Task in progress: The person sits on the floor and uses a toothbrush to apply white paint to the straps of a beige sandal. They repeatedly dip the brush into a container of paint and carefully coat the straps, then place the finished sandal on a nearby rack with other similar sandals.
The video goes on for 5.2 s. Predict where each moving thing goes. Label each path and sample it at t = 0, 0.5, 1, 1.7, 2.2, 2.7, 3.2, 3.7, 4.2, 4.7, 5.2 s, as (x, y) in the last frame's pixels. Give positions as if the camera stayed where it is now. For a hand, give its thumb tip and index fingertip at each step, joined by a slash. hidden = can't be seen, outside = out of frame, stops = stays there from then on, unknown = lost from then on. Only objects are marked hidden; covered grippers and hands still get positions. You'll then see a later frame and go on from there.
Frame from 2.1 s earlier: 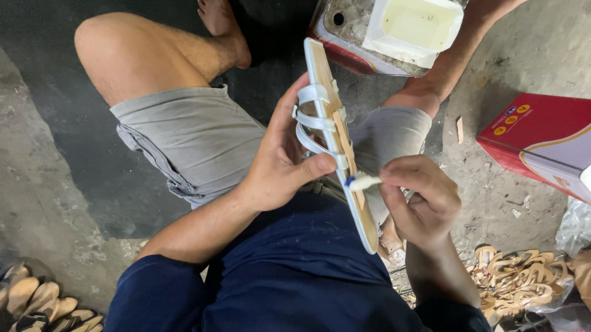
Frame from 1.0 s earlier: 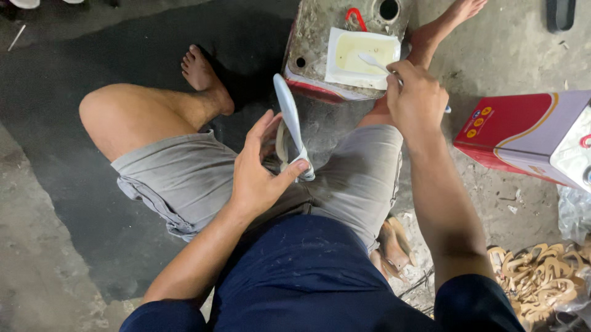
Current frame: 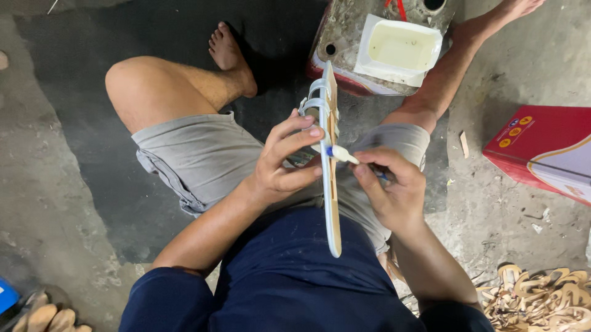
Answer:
white and blue toothbrush: (358, 162) (356, 189) (359, 183) (393, 140) (391, 130) (367, 165) (373, 150) (395, 119) (441, 91) (370, 148) (364, 167)
beige sandal with white straps: (330, 157) (317, 136) (326, 148) (338, 153) (339, 171) (331, 176) (328, 182) (311, 135) (317, 134) (338, 145) (336, 141)
left hand: (326, 161)/(320, 167) (314, 139)/(309, 136) (325, 156)/(314, 137) (325, 184)/(336, 132) (322, 193)/(342, 141) (317, 184)/(339, 128) (312, 184)/(338, 138) (286, 124)/(310, 123) (298, 130)/(309, 139) (322, 155)/(335, 160) (320, 156)/(332, 161)
right hand: (359, 168)/(359, 158) (358, 193)/(360, 183) (361, 190)/(365, 180) (393, 149)/(399, 136) (392, 133)/(397, 126) (371, 163)/(373, 158) (382, 147)/(381, 138) (401, 124)/(403, 119) (438, 90)/(437, 83) (372, 153)/(374, 147) (371, 164)/(371, 161)

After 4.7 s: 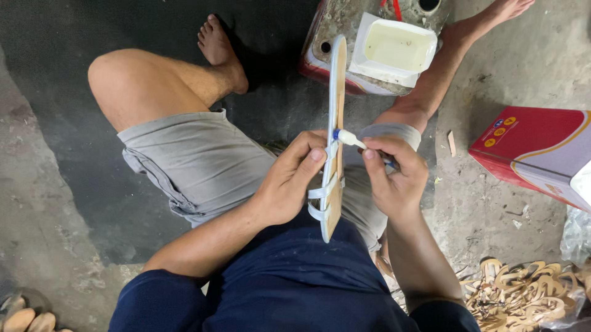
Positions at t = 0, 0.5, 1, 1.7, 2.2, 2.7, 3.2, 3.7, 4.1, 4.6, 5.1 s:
white and blue toothbrush: (365, 147) (359, 165) (359, 169) (359, 191) (425, 66) (370, 159) (372, 162) (371, 168) (368, 179) (363, 174) (367, 179)
beige sandal with white straps: (334, 143) (332, 139) (333, 142) (333, 142) (308, 132) (332, 110) (341, 112) (338, 114) (338, 117) (340, 117) (324, 162)
left hand: (318, 154)/(331, 158) (316, 154)/(328, 159) (316, 158)/(332, 160) (318, 167)/(323, 166) (283, 122)/(309, 130) (320, 168)/(323, 148) (329, 179)/(332, 156) (326, 178)/(330, 157) (326, 176)/(331, 156) (323, 177)/(327, 157) (292, 116)/(321, 128)
right hand: (368, 152)/(370, 145) (366, 163)/(367, 159) (361, 170)/(361, 165) (370, 191)/(368, 185) (422, 66)/(422, 60) (372, 165)/(372, 155) (373, 164)/(378, 157) (374, 169)/(377, 163) (369, 177)/(373, 170) (367, 176)/(367, 168) (353, 201)/(375, 165)

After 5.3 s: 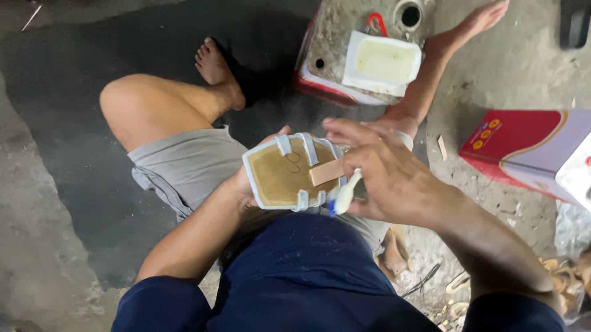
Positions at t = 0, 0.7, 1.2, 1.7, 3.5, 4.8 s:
white and blue toothbrush: (354, 180) (341, 141) (349, 153) (379, 158) hidden (430, 125)
beige sandal with white straps: (314, 171) (306, 128) (308, 137) (314, 160) hidden hidden
left hand: (285, 129)/(321, 144) (274, 150)/(294, 126) (268, 149)/(292, 128) (268, 131)/(305, 132) (321, 62)/(306, 35) (316, 179)/(294, 122)
right hand: (337, 202)/(348, 164) (347, 148)/(349, 139) (353, 154)/(359, 149) (347, 202)/(375, 154) unknown

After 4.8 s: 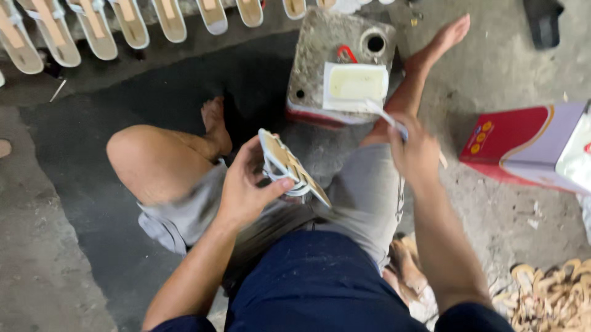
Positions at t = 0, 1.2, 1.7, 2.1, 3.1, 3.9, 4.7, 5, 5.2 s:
white and blue toothbrush: (399, 127) (331, 169) (332, 173) (332, 179) (334, 188) (336, 184) (374, 124) (387, 94) (386, 97)
beige sandal with white straps: (292, 168) (306, 152) (303, 150) (306, 152) (311, 170) (324, 207) (301, 198) (301, 205) (299, 202)
left hand: (290, 183)/(267, 137) (315, 189)/(296, 167) (315, 189)/(297, 166) (317, 192)/(298, 168) (316, 210)/(293, 156) (310, 227)/(311, 163) (266, 162)/(296, 152) (273, 163)/(301, 163) (269, 162)/(302, 163)
right hand: (393, 131)/(396, 120) (334, 174)/(334, 166) (335, 177)/(336, 170) (335, 184)/(335, 175) (337, 190)/(337, 183) (342, 185)/(341, 177) (379, 137)/(376, 125) (380, 97)/(379, 92) (380, 101)/(380, 95)

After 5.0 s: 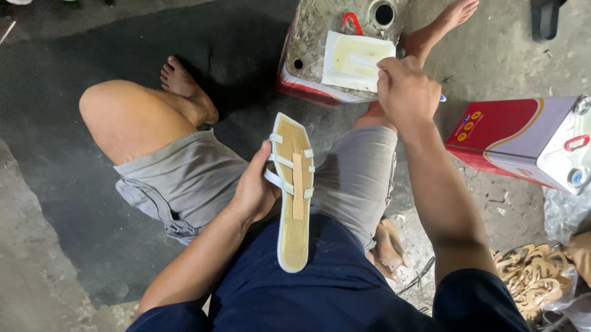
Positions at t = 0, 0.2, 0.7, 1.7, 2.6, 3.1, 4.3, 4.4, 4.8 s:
white and blue toothbrush: (392, 71) (392, 74) (334, 156) (337, 161) (341, 184) (336, 192) (336, 159) (335, 163) (341, 167)
beige sandal with white straps: (294, 189) (291, 186) (309, 191) (306, 197) (311, 201) (292, 197) (318, 190) stops
left hand: (264, 143)/(294, 143) (260, 141)/(295, 143) (289, 155)/(297, 125) (289, 163)/(297, 130) (299, 194)/(304, 138) (260, 180)/(276, 138) (308, 194)/(293, 132) (306, 191)/(290, 130) (309, 192)/(289, 129)
right hand: (384, 73)/(384, 68) (385, 78)/(386, 72) (338, 158)/(339, 150) (342, 162)/(343, 156) (343, 180)/(344, 173) (342, 188)/(342, 183) (340, 161)/(338, 153) (339, 165)/(339, 158) (346, 168)/(346, 161)

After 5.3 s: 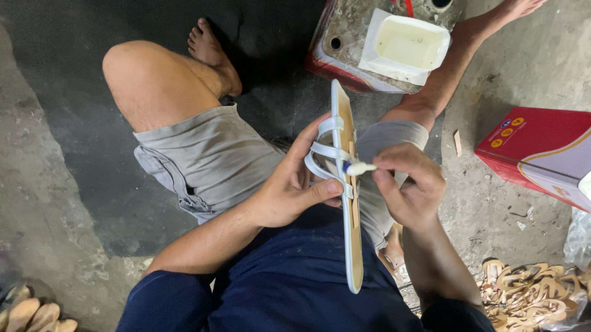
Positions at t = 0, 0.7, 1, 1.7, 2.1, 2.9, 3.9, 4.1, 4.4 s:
white and blue toothbrush: (373, 167) (376, 177) (372, 180) (381, 182) (383, 196) (360, 167) (370, 150) (357, 151) (349, 166)
beige sandal with white straps: (347, 184) (347, 175) (340, 169) (335, 160) (331, 157) (323, 162) (326, 108) (333, 112) (329, 110)
left hand: (339, 188)/(328, 116) (339, 205)/(323, 120) (332, 182)/(307, 105) (332, 177)/(300, 104) (328, 176)/(294, 104) (303, 165)/(296, 105) (299, 106)/(315, 82) (308, 111)/(317, 80) (305, 109)/(312, 78)
right hand: (378, 168)/(380, 162) (382, 178)/(382, 169) (375, 180)/(378, 173) (386, 181)/(390, 177) (385, 192)/(387, 185) (370, 169)/(371, 163) (377, 152)/(375, 142) (359, 157)/(358, 150) (355, 166)/(355, 161)

